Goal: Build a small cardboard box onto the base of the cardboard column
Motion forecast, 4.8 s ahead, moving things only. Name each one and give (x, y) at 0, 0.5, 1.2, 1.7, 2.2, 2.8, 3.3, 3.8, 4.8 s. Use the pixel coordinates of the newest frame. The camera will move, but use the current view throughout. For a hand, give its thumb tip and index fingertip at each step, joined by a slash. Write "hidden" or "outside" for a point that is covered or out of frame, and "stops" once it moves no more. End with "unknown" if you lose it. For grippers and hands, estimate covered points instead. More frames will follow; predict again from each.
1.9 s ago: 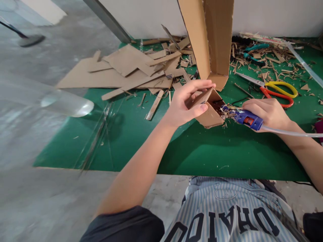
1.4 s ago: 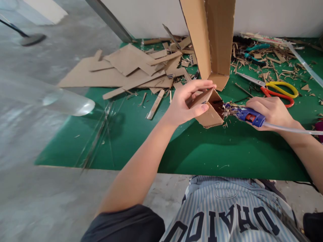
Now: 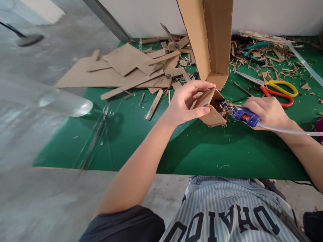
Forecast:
small cardboard box: (210, 107) (209, 106) (208, 106) (203, 115) (209, 111) (221, 103) (223, 96) (221, 95) (220, 92)
blue hot glue gun: (244, 116) (245, 116) (247, 115) (250, 105) (247, 106) (252, 102) (250, 96) (249, 96) (252, 97)
left hand: (210, 114)/(213, 87) (209, 112)/(211, 86) (207, 111)/(210, 85) (203, 101)/(212, 101) (229, 86)/(221, 94) (220, 128)/(217, 85) (223, 109)/(212, 88) (220, 106)/(210, 87) (222, 106)/(222, 104)
right hand: (245, 114)/(245, 112) (245, 114)/(247, 113) (247, 114)/(248, 111) (238, 117)/(247, 117) (237, 118)/(244, 117) (242, 111)/(249, 110) (241, 105)/(247, 108) stops

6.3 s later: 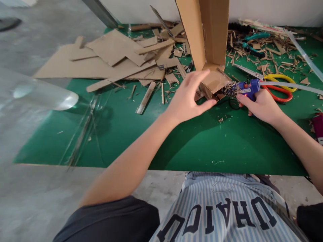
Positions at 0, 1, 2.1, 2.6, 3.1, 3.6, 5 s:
left hand: (215, 102)/(209, 73) (211, 100)/(210, 76) (212, 102)/(202, 71) (200, 89)/(203, 86) (184, 74)/(185, 73) (198, 88)/(203, 83) (210, 99)/(211, 85)
right hand: (235, 96)/(241, 104) (235, 99)/(244, 107) (235, 101)/(243, 108) (235, 101)/(241, 107) (235, 101)/(240, 108) stops

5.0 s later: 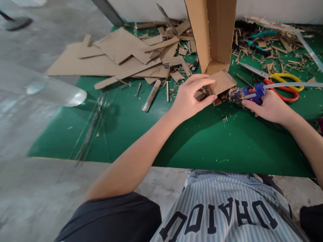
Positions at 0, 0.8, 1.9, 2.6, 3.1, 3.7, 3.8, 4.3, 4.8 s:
small cardboard box: (221, 86) (221, 85) (222, 86) (222, 86) (221, 86) (222, 86) (222, 86) (222, 93) (222, 93)
left hand: (215, 97)/(215, 83) (213, 95)/(215, 82) (214, 97)/(216, 83) (214, 97)/(216, 83) (214, 96)/(216, 83) (214, 97)/(215, 83) (214, 97)/(215, 83) (234, 99)/(235, 87) (284, 82)/(282, 78)

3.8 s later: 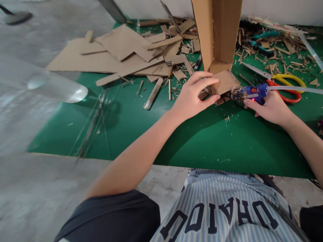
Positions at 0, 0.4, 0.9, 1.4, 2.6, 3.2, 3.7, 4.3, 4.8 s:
small cardboard box: (225, 85) (225, 93) (225, 93) (225, 93) (225, 93) (224, 85) stops
left hand: (217, 97)/(218, 83) (237, 99)/(239, 87) (287, 83)/(285, 79) (284, 83)/(284, 91) (218, 97)/(215, 72) (219, 97)/(217, 77) (219, 99)/(218, 78) stops

